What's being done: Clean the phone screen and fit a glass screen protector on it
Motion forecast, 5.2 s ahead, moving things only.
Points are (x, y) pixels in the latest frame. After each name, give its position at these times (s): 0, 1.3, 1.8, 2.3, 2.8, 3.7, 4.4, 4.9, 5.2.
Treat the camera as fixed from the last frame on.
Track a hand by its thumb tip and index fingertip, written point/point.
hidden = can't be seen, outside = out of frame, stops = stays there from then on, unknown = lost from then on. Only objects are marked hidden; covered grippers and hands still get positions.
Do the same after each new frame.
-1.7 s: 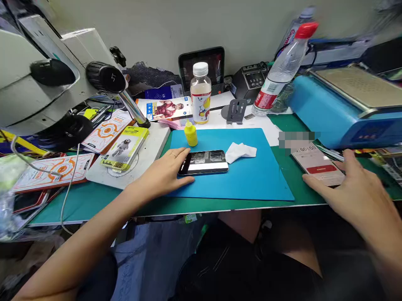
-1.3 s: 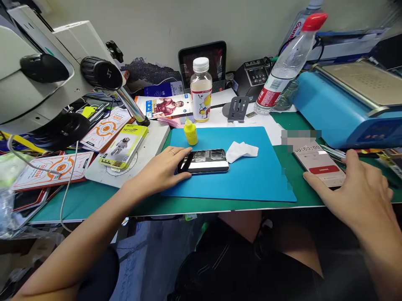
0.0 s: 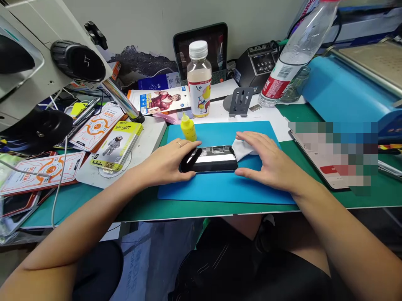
black-screen smartphone with silver frame: (209, 159) (208, 159) (202, 158) (186, 150) (183, 151) (183, 162) stops
white cleaning cloth: (242, 149) (234, 149) stops
left hand: (193, 170)/(200, 144) (188, 172)/(186, 149) (192, 174)/(188, 144) (192, 182)/(192, 125) (193, 182)/(185, 124) (193, 192)/(182, 134) (193, 194)/(181, 135) (193, 191)/(183, 131) (191, 189)/(181, 132)
right hand: (234, 170)/(233, 133) (237, 156)/(229, 139) (206, 172)/(197, 143) (196, 178)/(193, 137) (187, 164)/(172, 129) (188, 176)/(172, 144) (191, 182)/(171, 146) (188, 175)/(167, 136) (188, 173)/(173, 135)

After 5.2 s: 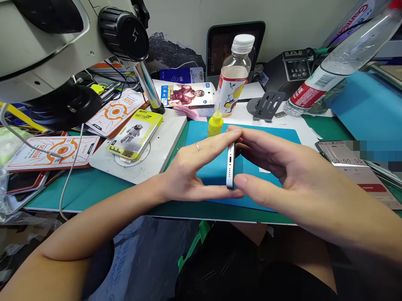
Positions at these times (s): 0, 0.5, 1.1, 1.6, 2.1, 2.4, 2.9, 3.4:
black-screen smartphone with silver frame: (231, 165) (232, 167) (235, 167) (231, 159) (229, 156) stops
left hand: (239, 194)/(258, 130) (240, 200)/(262, 133) (242, 203)/(261, 132) (239, 191)/(248, 125) (239, 189)/(245, 119) stops
right hand: (235, 175)/(221, 132) (236, 181)/(216, 138) (238, 180)/(218, 143) (230, 170)/(220, 148) (228, 167)/(214, 147) (228, 171)/(214, 147) (227, 172)/(216, 149) (236, 173)/(219, 150)

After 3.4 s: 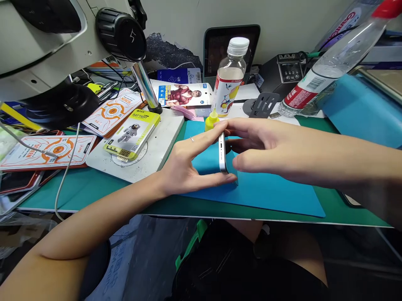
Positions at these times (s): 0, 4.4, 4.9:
right hand: (230, 170)/(215, 149) (220, 155)/(207, 140) (221, 158)/(208, 145)

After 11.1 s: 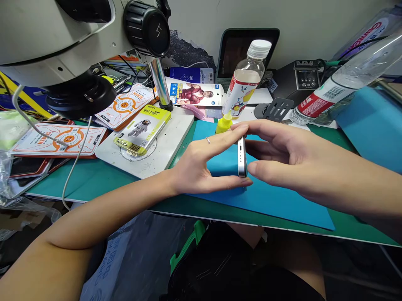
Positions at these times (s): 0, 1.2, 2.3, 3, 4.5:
right hand: (240, 164)/(222, 131) (241, 166)/(221, 128) (240, 163)/(221, 121) (242, 162)/(222, 118) (248, 168)/(219, 124)

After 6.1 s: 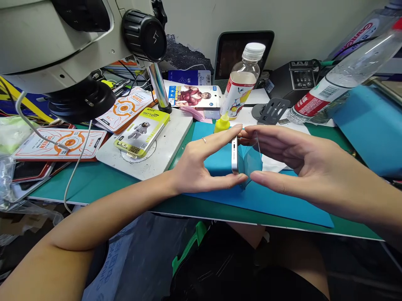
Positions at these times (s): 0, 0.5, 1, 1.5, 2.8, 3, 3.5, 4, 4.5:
black-screen smartphone with silver frame: (235, 156) (235, 153) (241, 177) (243, 180) (236, 171) (236, 172) (234, 175) stops
white cleaning cloth: (274, 163) (274, 163) (274, 163) (274, 163) (274, 163) (274, 164) (263, 186) (263, 186) (255, 175)
clear glass screen protector: (254, 157) (321, 141) (286, 139) (261, 140) (257, 142) stops
left hand: (244, 181)/(253, 125) (245, 183)/(249, 129) (232, 195)/(222, 152) (223, 191)/(221, 159) (217, 182)/(216, 158) (219, 185)/(216, 160) (219, 189)/(216, 164) stops
right hand: (253, 177)/(243, 126) (319, 159)/(340, 115) (306, 144)/(312, 122) (278, 153)/(281, 130) (279, 162)/(271, 156) (278, 169)/(269, 168) (262, 200)/(254, 182) (249, 210)/(260, 176) (229, 200)/(247, 168)

